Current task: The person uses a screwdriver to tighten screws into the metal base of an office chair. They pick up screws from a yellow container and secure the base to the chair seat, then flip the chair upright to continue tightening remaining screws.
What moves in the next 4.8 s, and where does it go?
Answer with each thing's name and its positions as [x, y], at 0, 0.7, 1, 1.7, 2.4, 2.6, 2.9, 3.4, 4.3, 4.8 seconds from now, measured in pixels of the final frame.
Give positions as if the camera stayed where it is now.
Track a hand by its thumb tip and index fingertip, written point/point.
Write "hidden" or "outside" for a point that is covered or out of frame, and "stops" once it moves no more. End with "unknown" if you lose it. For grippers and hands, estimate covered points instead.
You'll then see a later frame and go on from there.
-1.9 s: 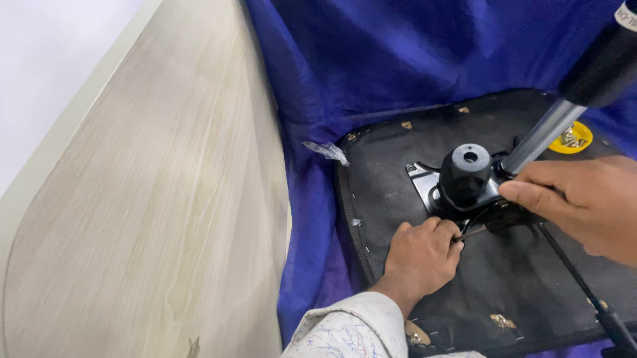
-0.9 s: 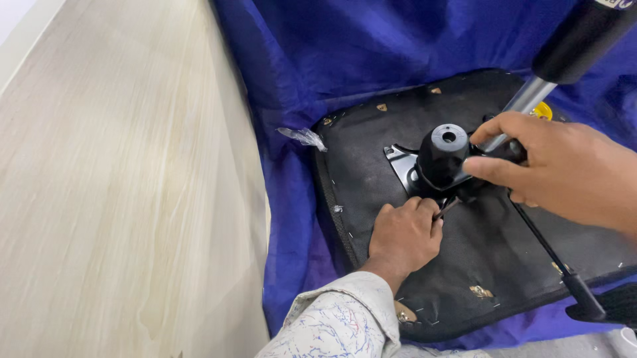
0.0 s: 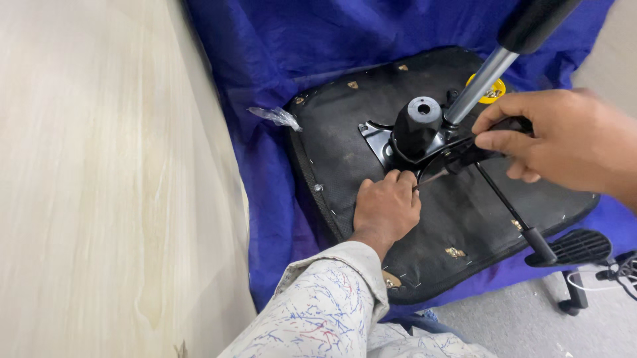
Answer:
black-handled screwdriver: [466, 156] [469, 159] [476, 166] [461, 151] [446, 143] [448, 144] [447, 143] [445, 147] [455, 157] [464, 153]
right hand: [489, 144]/[491, 138] [478, 139]/[493, 140] [481, 172]/[466, 143] [456, 127]/[463, 129] [476, 125]/[454, 118] [455, 117]/[468, 116] [456, 121]/[443, 106] [443, 118]/[476, 133] [480, 161]/[460, 144] [478, 158]/[462, 130]

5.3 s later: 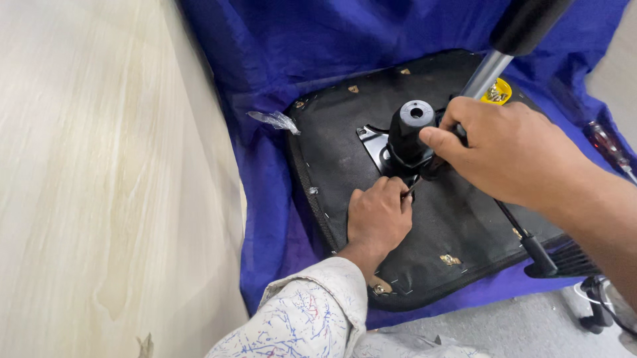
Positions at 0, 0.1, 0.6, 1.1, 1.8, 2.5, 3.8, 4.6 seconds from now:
black-handled screwdriver: [434, 164] [436, 164] [442, 170] [448, 166] [451, 159] [441, 162] [427, 163] hidden
left hand: [409, 198]/[403, 192] [409, 197]/[402, 193] [409, 195]/[398, 191] [406, 195]/[398, 191] [406, 194]/[397, 190] [407, 194]/[398, 189] [414, 195]/[405, 180] [459, 135]/[453, 124]
right hand: [440, 142]/[465, 145] [429, 153]/[438, 123] [447, 154]/[476, 150] [480, 148]/[463, 131] [456, 125]/[477, 118] [439, 138]/[453, 129] [427, 153]/[434, 144] [398, 128]/[394, 103]

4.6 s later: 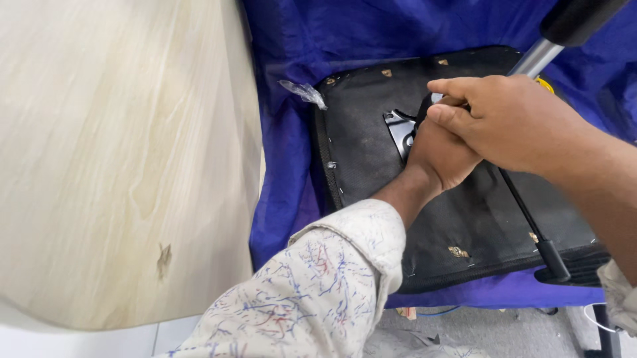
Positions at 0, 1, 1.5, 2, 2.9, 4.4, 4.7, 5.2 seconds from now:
black-handled screwdriver: hidden [544, 224] hidden hidden [573, 127] outside [613, 284] [614, 270]
black office chair seat with base: [463, 174] [474, 162] [474, 152] [474, 152] [490, 161] [527, 211] [506, 203] [482, 206]
left hand: [499, 130]/[493, 119] [403, 291]/[406, 242] outside outside [546, 38]/[508, 31] outside outside outside
right hand: [436, 113]/[435, 89] [584, 268]/[567, 223] unknown

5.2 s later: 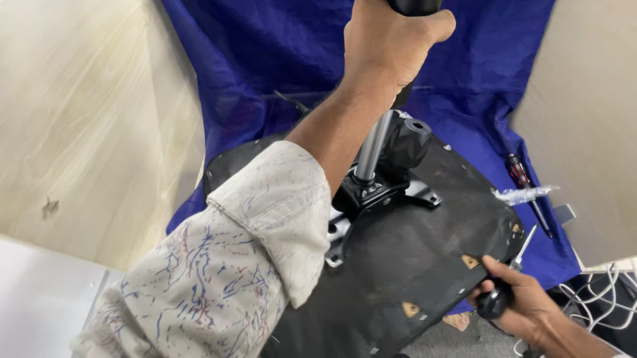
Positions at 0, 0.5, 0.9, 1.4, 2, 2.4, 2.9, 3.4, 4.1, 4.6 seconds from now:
black-handled screwdriver: [508, 274] [478, 270] [518, 282] [504, 235] [443, 223] [431, 215] [463, 215] [466, 199] [408, 192] [426, 207]
black office chair seat with base: [368, 219] [375, 189] [380, 186] [379, 173] stops
left hand: [445, 27]/[418, 27] [399, 28]/[379, 32] [412, 55]/[369, 30] [337, 225]/[316, 195] [285, 222]/[286, 208] [290, 202]/[295, 198] [298, 199]/[298, 190] [298, 205]/[299, 193] [363, 224]/[359, 217] [373, 232]/[364, 217]
right hand: [488, 257]/[483, 266] [456, 248]/[449, 257] [503, 251]/[487, 261] [517, 256]/[506, 229] [467, 241]/[454, 225] [451, 230]/[439, 217] [486, 232]/[478, 216] [483, 216]/[479, 200] [416, 209]/[414, 194] [427, 222]/[428, 196]

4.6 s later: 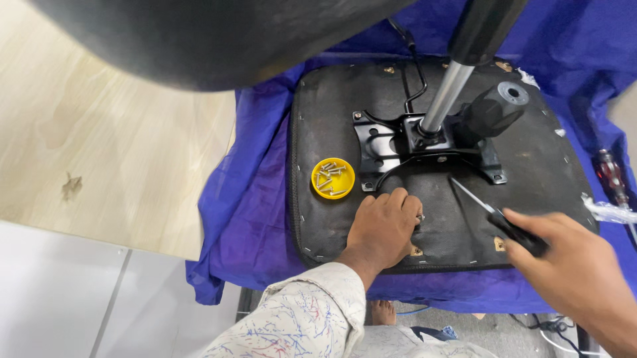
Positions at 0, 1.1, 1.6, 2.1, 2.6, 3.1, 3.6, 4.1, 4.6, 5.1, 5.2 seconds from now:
black-handled screwdriver: [497, 218] [479, 192] [511, 204] [477, 205] [474, 196] [446, 188] [445, 187] [430, 161] [422, 144] [399, 123] [396, 124]
small silver screw: [420, 218] [422, 220] [399, 201] [355, 176] [363, 181] [371, 167] [368, 181] [374, 181] [374, 178] [369, 167] [368, 165]
left hand: [420, 232]/[414, 214] [420, 241]/[417, 217] [397, 207]/[398, 201] [357, 177]/[360, 167] [358, 182]/[362, 176] [356, 186]/[356, 178] [366, 185]/[368, 183] [368, 183]/[375, 182] [369, 181]/[380, 176] [371, 170]/[374, 169] [369, 170]/[370, 170]
right hand: [495, 236]/[500, 205] [496, 216]/[490, 191] [541, 233]/[530, 210] [502, 234]/[499, 208] [499, 227]/[490, 198] [474, 215]/[460, 186] [468, 192]/[466, 178] [453, 166]/[452, 152] [441, 143]/[441, 131] [423, 107]/[422, 89] [425, 105]/[433, 93]

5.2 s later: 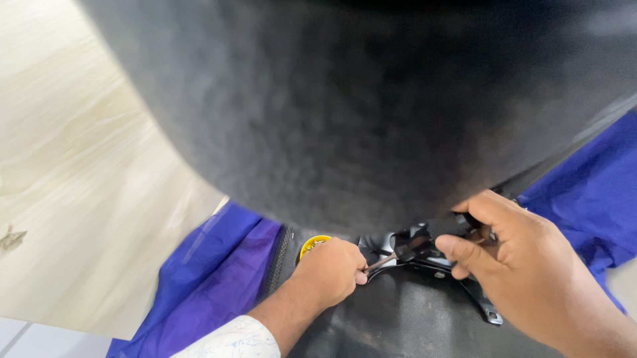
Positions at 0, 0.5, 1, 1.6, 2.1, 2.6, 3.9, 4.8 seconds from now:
black-handled screwdriver: [410, 251] [391, 241] [392, 238] [394, 239] [386, 231] [390, 240] [394, 244] [390, 250]
left hand: [364, 278]/[365, 276] [360, 275]/[353, 272] [365, 275]/[354, 269] [360, 269]/[356, 267] [356, 265]/[355, 264] [359, 270]/[355, 270] [365, 274]/[365, 271] [364, 276]/[357, 276]
right hand: [446, 246]/[456, 235] [434, 228]/[430, 234] [427, 210]/[423, 209] [418, 234]/[416, 228] [407, 228]/[430, 239] [409, 241]/[395, 215] [401, 219]/[420, 228] [414, 226]/[419, 222]

